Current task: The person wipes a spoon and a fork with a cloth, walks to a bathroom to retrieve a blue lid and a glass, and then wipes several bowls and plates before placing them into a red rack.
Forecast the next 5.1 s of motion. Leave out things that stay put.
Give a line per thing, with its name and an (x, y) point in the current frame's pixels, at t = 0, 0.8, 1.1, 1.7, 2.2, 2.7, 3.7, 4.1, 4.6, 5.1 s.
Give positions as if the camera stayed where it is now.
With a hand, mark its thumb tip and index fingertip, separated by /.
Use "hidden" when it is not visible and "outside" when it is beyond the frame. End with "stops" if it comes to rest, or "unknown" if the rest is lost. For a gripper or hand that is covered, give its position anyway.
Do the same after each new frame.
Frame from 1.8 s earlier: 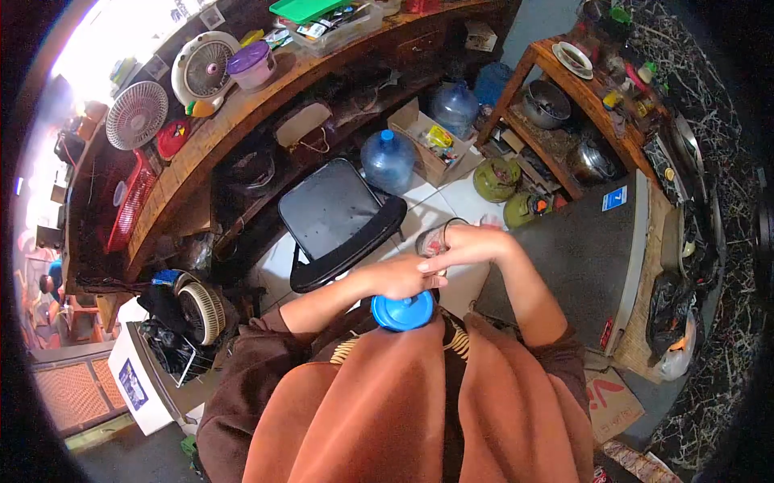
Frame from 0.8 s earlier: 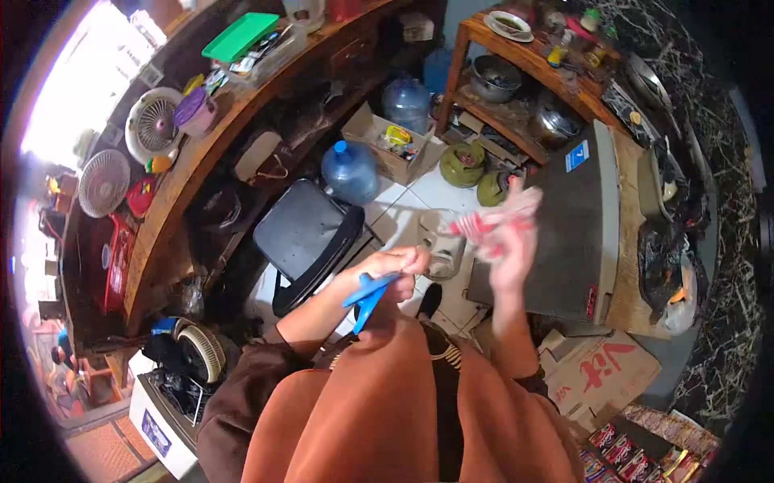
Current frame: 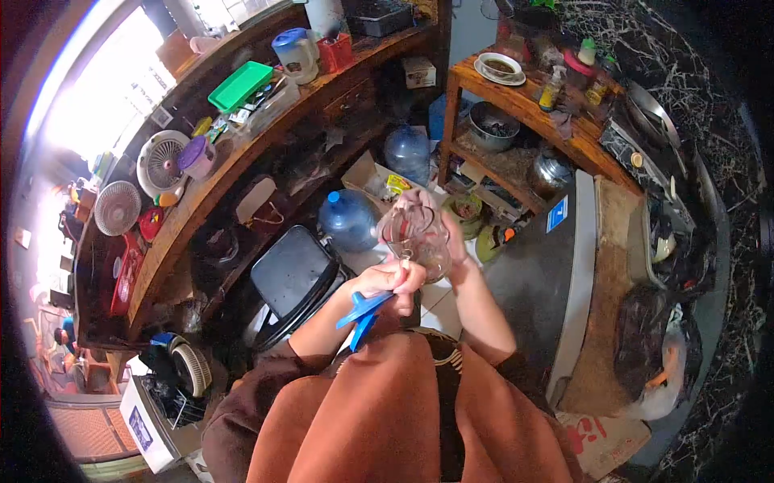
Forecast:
clear glass mug: (415, 242) (387, 103) (392, 98) (408, 40) (387, 14) (378, 21) hidden hidden hidden hidden
round blue cup lid: (364, 309) (377, 133) (376, 129) (393, 55) (378, 22) (369, 66) (321, 103) (296, 165) hidden hidden
round blue cup lid: (360, 332) (377, 142) (377, 135) (394, 60) (386, 26) (376, 65) (323, 107) (305, 171) (267, 311) (256, 424)
red and white checked cloth: (421, 220) (386, 81) (387, 90) (410, 28) (395, 13) (401, 17) (338, 93) (324, 135) (257, 374) (243, 421)
left hand: (399, 266)/(396, 289) (400, 110)/(396, 122) (402, 109)/(397, 117) (406, 40)/(402, 52) (375, 7)/(382, 13) (362, 61)/(371, 61) (303, 110)/(312, 105) (281, 177)/(281, 163) (265, 383)/(256, 364) (245, 430)/(236, 419)
right hand: (445, 203)/(407, 201) (397, 86)/(401, 81) (386, 93)/(389, 103) (416, 29)/(408, 23) (396, 15)/(398, 12) (377, 15)/(381, 17) (334, 91)/(328, 93) (325, 135)/(310, 131) (277, 367)/(254, 366) (258, 419)/(241, 418)

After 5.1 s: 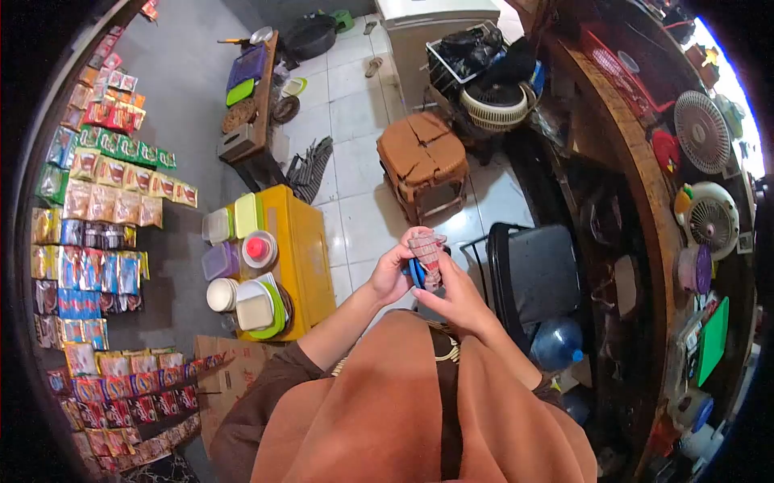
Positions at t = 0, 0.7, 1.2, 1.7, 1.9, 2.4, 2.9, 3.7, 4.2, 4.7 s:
round blue cup lid: hidden (520, 138) (546, 122) (566, 111) (588, 138) (628, 174) (666, 165) (640, 107) (620, 70) (635, 71)
round blue cup lid: (416, 273) (485, 151) (514, 110) (539, 109) (555, 137) (603, 157) (648, 136) (626, 91) (602, 51) (621, 51)
red and white checked cloth: (426, 254) (537, 147) (550, 81) (587, 121) (588, 126) (629, 245) (669, 201) (652, 115) (629, 76) (638, 76)
left hand: (413, 250)/(430, 231) (493, 129)/(500, 135) (535, 100)/(535, 107) (559, 101)/(551, 105) (575, 122)/(577, 131) (626, 151)/(617, 155) (665, 142)/(661, 142) (642, 97)/(638, 104) (618, 56)/(617, 58) (624, 40)/(631, 50)
right hand: (422, 290)/(431, 250) (528, 129)/(533, 128) (540, 91)/(548, 84) (590, 131)/(594, 125) (592, 142)/(597, 129) (639, 252)/(641, 244) (667, 198)/(690, 212) (653, 110)/(652, 114) (630, 75)/(629, 72) (640, 72)/(643, 73)

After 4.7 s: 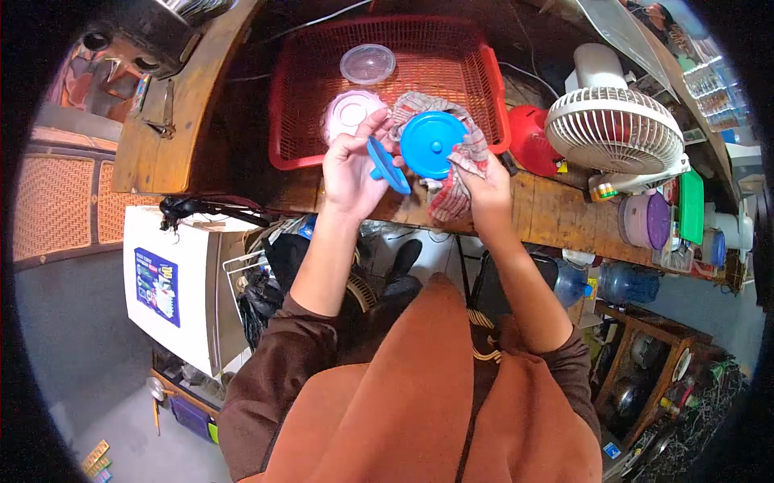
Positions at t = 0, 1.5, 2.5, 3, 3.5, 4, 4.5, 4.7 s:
round blue cup lid: (433, 145) (463, 185) stops
red and white checked cloth: (460, 179) (567, 282) (545, 469) (553, 460) (543, 423) (518, 442) hidden hidden
left hand: (360, 125)/(386, 111) (544, 283)/(547, 258) (546, 458)/(550, 453) (554, 441)/(559, 441) (558, 388)/(559, 393) (526, 457)/(533, 460) outside outside
right hand: (454, 162)/(453, 141) (565, 288)/(565, 269) (546, 464)/(548, 461) (542, 469)/(544, 468) (514, 413)/(522, 411) (476, 474)/(481, 475) outside outside

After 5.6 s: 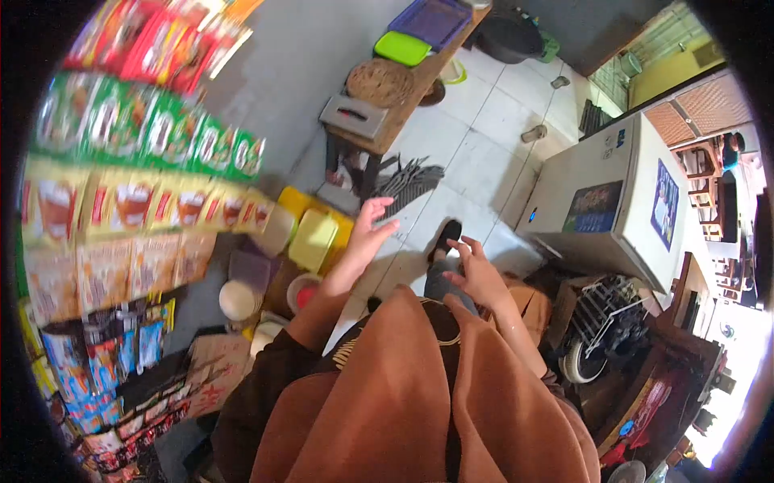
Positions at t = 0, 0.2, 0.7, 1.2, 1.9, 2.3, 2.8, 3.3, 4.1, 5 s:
left hand: (397, 223)/(389, 201) (471, 162)/(465, 150) (529, 57)/(524, 55) (578, 24)/(576, 24) (619, 21)/(618, 21) (631, 21)/(631, 22) (658, 42)/(657, 44) (662, 50)/(661, 50) (639, 22)/(635, 18) (571, 38)/(570, 40)
right hand: (452, 273)/(455, 240) (515, 205)/(519, 175) (573, 96)/(574, 81) (593, 45)/(595, 40) (624, 30)/(625, 27) (638, 31)/(639, 31) (659, 49)/(661, 50) (669, 52)/(669, 51) (649, 25)/(645, 22) (576, 31)/(575, 32)

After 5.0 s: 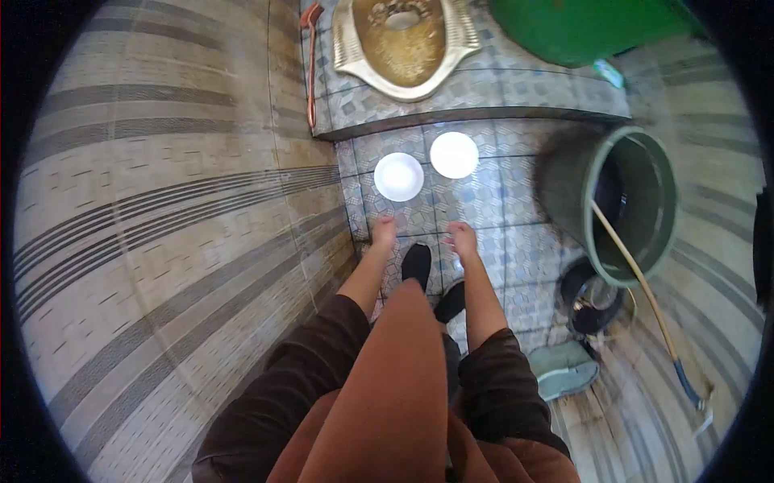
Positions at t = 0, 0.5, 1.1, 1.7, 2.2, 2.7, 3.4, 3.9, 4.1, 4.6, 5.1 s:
white bowl: (398, 176) (398, 177) (331, 308) outside (210, 456) (169, 396) (85, 268) (68, 282) (63, 274) (60, 269) (68, 291)
cream bowl: (453, 155) (454, 156) (472, 339) outside (183, 473) (174, 382) (95, 251) (60, 245) (55, 242) (54, 241) (60, 270)
left hand: (395, 220)/(393, 220) (397, 192)/(399, 192) (331, 346)/(330, 318) outside (227, 469)/(221, 455) (173, 407)/(173, 395) (83, 286)/(88, 275) (70, 293)/(73, 287) (63, 282)/(66, 278) (59, 270)/(64, 268) (67, 290)/(70, 289)
right hand: (447, 225)/(447, 222) (456, 174)/(458, 172) (522, 349)/(528, 289) outside (197, 472)/(200, 463) (191, 383)/(193, 370) (102, 249)/(111, 247) (63, 241)/(66, 242) (58, 238)/(61, 238) (54, 233)/(57, 233) (60, 261)/(62, 262)

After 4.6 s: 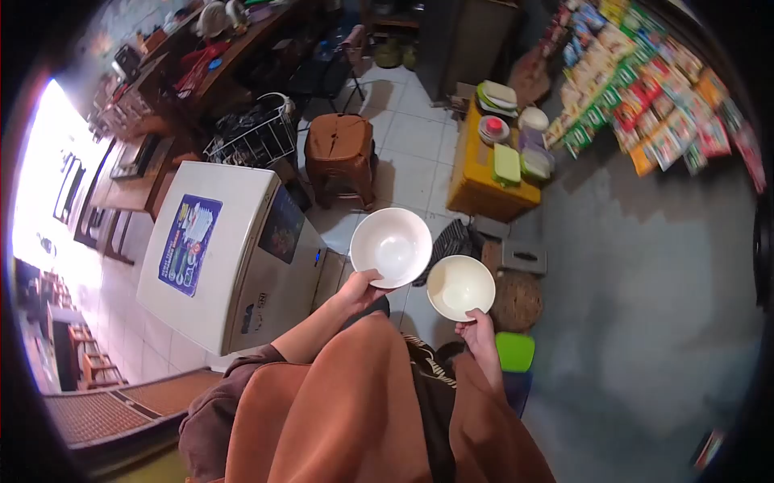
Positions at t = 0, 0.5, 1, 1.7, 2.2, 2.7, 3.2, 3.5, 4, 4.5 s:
red and white checked cloth: (353, 42) (353, 42) (353, 42) (353, 42) (353, 42) (352, 42) (335, 28) (338, 46) (316, 58) (279, 52)
white bowl: (391, 248) (366, 124) (411, 60) (360, 35) (333, 27) (325, 33) (330, 28) (329, 26) (290, 36) (288, 26)
cream bowl: (461, 287) (430, 130) (469, 87) (402, 28) (354, 25) (344, 33) (347, 26) (348, 25) (306, 30) (275, 29)
left hand: (380, 276)/(384, 263) (365, 138)/(365, 136) (412, 65)/(409, 70) (364, 37)/(361, 42) (345, 28)/(344, 33) (346, 31)/(343, 37) (349, 25)/(345, 31) (348, 25)/(345, 30) (305, 36)/(303, 42) (280, 33)/(277, 38)
right hand: (469, 309)/(463, 307) (443, 144)/(438, 146) (475, 95)/(470, 95) (411, 29)/(409, 32) (361, 18)/(362, 23) (346, 21)/(346, 24) outside/(335, 1) (353, 14)/(348, 16) (315, 26)/(308, 31) (285, 26)/(278, 26)

